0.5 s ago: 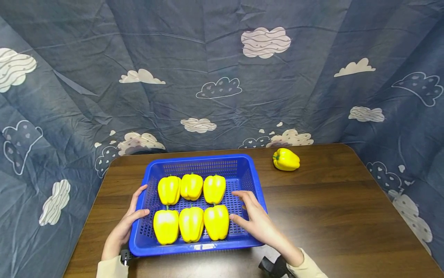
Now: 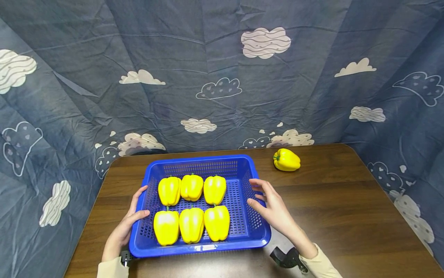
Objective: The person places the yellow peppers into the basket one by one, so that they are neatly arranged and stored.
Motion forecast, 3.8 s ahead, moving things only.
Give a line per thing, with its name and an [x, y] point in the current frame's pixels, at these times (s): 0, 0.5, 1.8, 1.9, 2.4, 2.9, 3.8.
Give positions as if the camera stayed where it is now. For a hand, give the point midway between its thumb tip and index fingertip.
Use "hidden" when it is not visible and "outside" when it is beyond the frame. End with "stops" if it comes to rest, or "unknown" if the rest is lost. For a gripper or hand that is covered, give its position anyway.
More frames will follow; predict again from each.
right hand: [255, 190] [271, 179] [296, 166] [296, 167] [290, 171] [295, 168] [292, 160]

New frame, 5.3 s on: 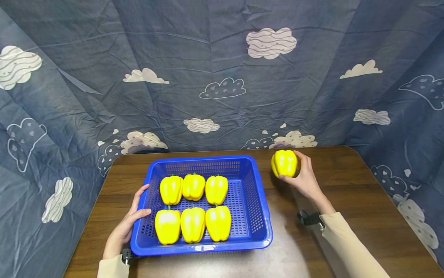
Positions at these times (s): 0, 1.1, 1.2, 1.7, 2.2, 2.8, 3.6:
yellow bell pepper: [284, 164] [260, 179] [258, 181] [247, 192] [241, 197] [239, 201] [237, 204]
right hand: [292, 163] [270, 179] [267, 181] [254, 192] [246, 196] [242, 199] [243, 204]

